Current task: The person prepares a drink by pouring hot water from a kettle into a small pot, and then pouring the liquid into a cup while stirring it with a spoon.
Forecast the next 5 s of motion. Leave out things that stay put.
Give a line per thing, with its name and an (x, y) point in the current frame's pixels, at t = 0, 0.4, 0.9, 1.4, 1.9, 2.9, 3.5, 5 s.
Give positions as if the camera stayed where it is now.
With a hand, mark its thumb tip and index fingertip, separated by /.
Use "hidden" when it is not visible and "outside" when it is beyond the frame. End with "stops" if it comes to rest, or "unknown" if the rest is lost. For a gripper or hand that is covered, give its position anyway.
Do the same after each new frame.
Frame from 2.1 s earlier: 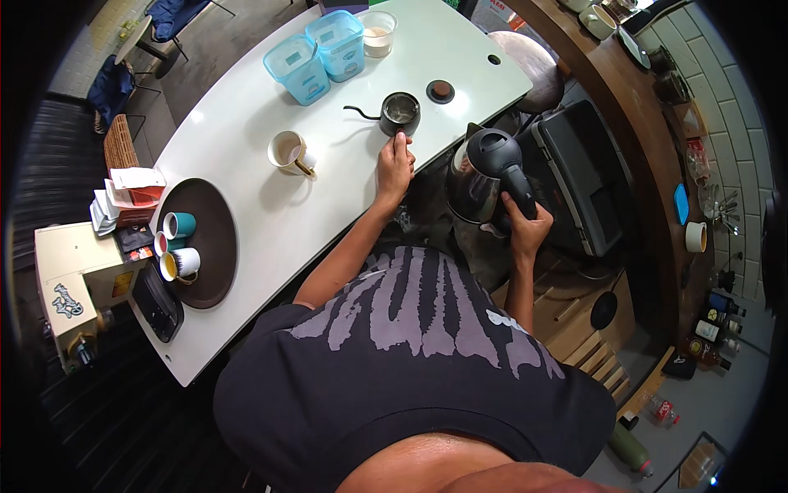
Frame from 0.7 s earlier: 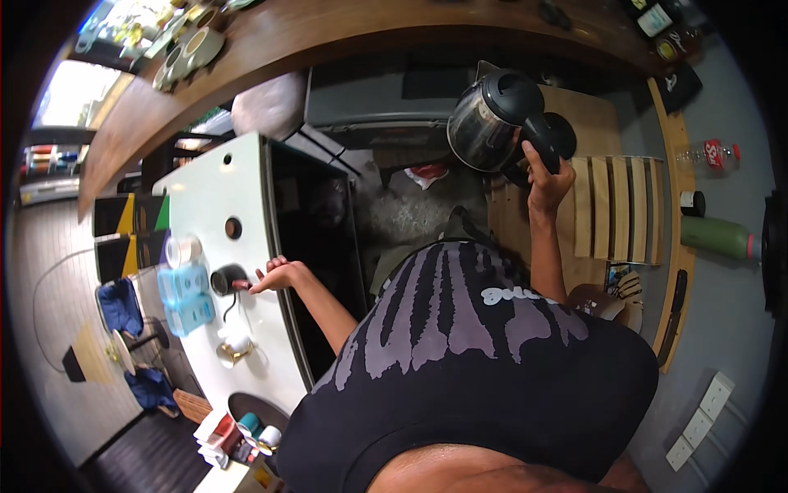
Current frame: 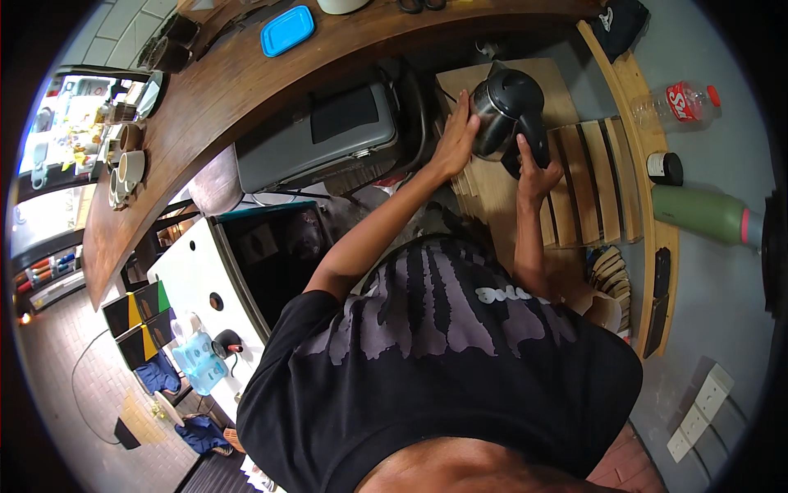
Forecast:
round black lid with wooden knob: (215, 301) (215, 301) (215, 301) (215, 301) (215, 301) (190, 300) (183, 342) (223, 300)
left hand: (474, 116)/(457, 90) (474, 111)/(460, 90) (476, 105)/(462, 86) (483, 122)/(466, 95) (488, 127)/(458, 96) (243, 333)/(251, 335) (251, 312)/(263, 308) (274, 394)/(270, 387)
right hand: (519, 134)/(522, 142) (517, 125)/(523, 134) (514, 119)/(516, 126) (513, 133)/(513, 140) (558, 126)/(537, 110) (215, 255)/(196, 264) (198, 297)/(185, 306) (218, 294)/(221, 270)

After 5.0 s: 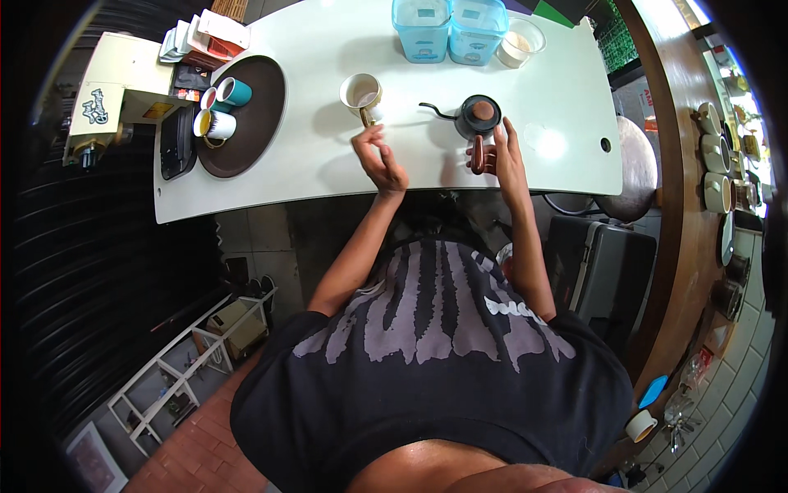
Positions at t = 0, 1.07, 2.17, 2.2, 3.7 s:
small black gooseneck pot: (478, 120) (482, 123) (451, 104) stops
round black lid with wooden knob: (481, 112) (513, 127) (488, 108) stops
white mug with gold handle: (361, 95) (377, 103) (389, 113) (389, 113) (381, 115)
left hand: (383, 142)/(379, 127) (394, 122)/(372, 88) (414, 147)/(390, 98) (413, 146)/(389, 98) (392, 138)/(383, 102)
right hand: (499, 125)/(505, 118) (518, 125)/(515, 135) (483, 105)/(515, 112) (483, 106)/(515, 112) (481, 106)/(509, 110)

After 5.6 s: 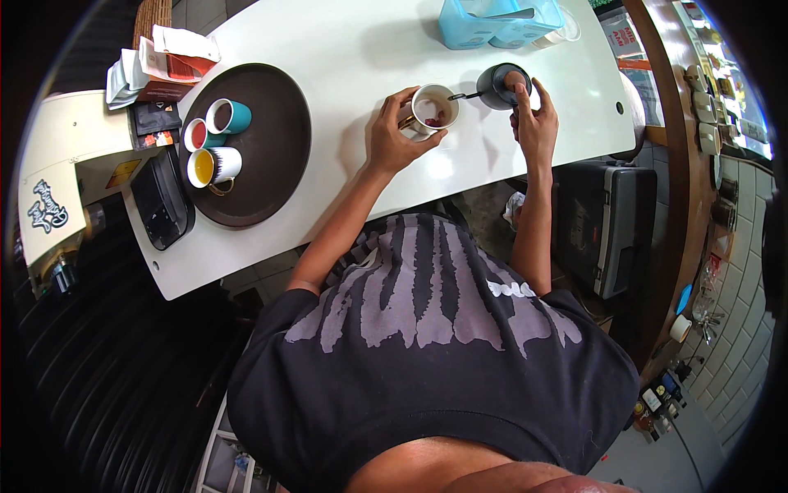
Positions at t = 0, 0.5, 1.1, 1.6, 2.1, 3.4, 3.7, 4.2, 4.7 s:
left hand: (447, 134)/(414, 88) (457, 130)/(416, 88) (452, 131)/(424, 85) (450, 129)/(427, 85) (454, 133)/(430, 81) (446, 137)/(406, 89) stops

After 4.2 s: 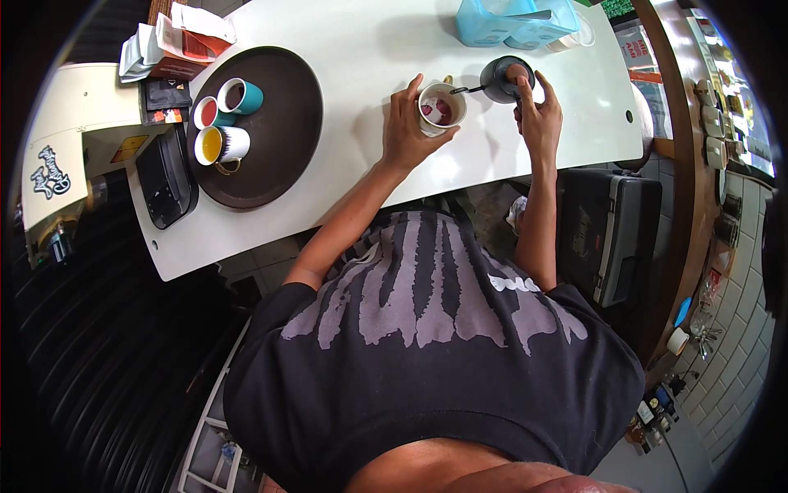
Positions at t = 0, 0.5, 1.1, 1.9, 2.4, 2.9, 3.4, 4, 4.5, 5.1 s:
small black gooseneck pot: (506, 80) (505, 82) (507, 80) (507, 84) (506, 83) (505, 83) (505, 83) (503, 85) (523, 97) (526, 103)
round black lid with wooden knob: (516, 74) (515, 76) (519, 74) (518, 77) (517, 75) (516, 75) (516, 75) (518, 77) (537, 91) (537, 99)
left hand: (457, 132)/(420, 76) (459, 135)/(422, 78) (448, 136)/(426, 82) (445, 135)/(431, 82) (446, 134)/(434, 85) stops

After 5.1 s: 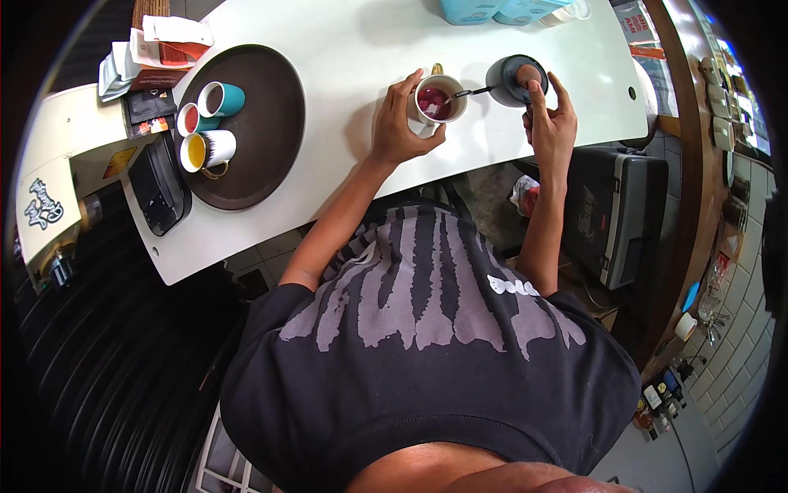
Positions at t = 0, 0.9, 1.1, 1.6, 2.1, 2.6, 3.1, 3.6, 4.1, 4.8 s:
small black gooseneck pot: (515, 81) (519, 82) (520, 84) (519, 86) (516, 86) (535, 93) (549, 88) stops
round black lid with wooden knob: (526, 76) (531, 78) (533, 80) (532, 80) (532, 81) (553, 89) (564, 84) (556, 79) stops
white mug with gold handle: (437, 101) (442, 96) (443, 96) (443, 96) (443, 98) (439, 98) (425, 99) (429, 91) (429, 91) (422, 92)
left hand: (445, 124)/(419, 71) (449, 119)/(423, 70) (451, 118)/(422, 70) (455, 121)/(424, 71) (456, 122)/(423, 70) (450, 123)/(419, 73) (442, 117)/(402, 74) (450, 104)/(399, 79) (452, 104)/(393, 80) (444, 106)/(388, 79)
right hand: (528, 82)/(546, 78) (533, 81)/(552, 78) (536, 82)/(555, 78) (535, 83)/(555, 80) (536, 81)/(545, 79) (556, 91)/(557, 91) (557, 86)/(562, 85) (545, 74)/(562, 63) (563, 30)/(562, 20) (566, 160)/(573, 151)

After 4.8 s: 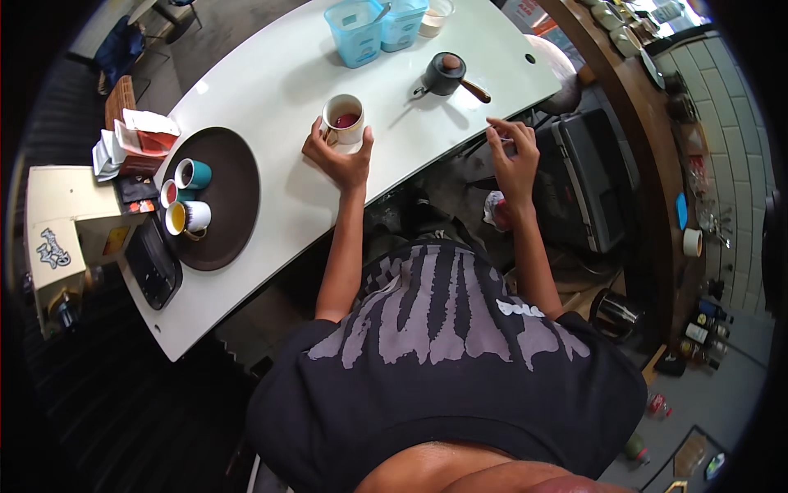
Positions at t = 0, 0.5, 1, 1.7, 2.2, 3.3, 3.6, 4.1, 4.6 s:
small black gooseneck pot: (443, 75) (448, 68) (437, 59) (443, 46) stops
round black lid with wooden knob: (449, 64) (455, 56) (443, 48) (448, 37) stops
white mug with gold handle: (343, 118) (344, 123) (346, 122) (349, 122) (396, 120) hidden hidden hidden hidden
left hand: (371, 127)/(318, 118) (368, 127)/(322, 119) (377, 125)/(323, 123) (366, 139)/(326, 121) (529, 153)/(517, 80) (697, 207)/(700, 198) (704, 229)/(709, 225) (718, 194)/(718, 183) (710, 201)/(711, 188)
right hand: (488, 129)/(492, 119) (464, 83)/(468, 79) (451, 71)/(477, 57) (356, 134)/(367, 98) (525, 191)/(511, 106) (693, 220)/(699, 216) (702, 232)/(708, 229) (732, 186)/(733, 188) (699, 156)/(700, 164)

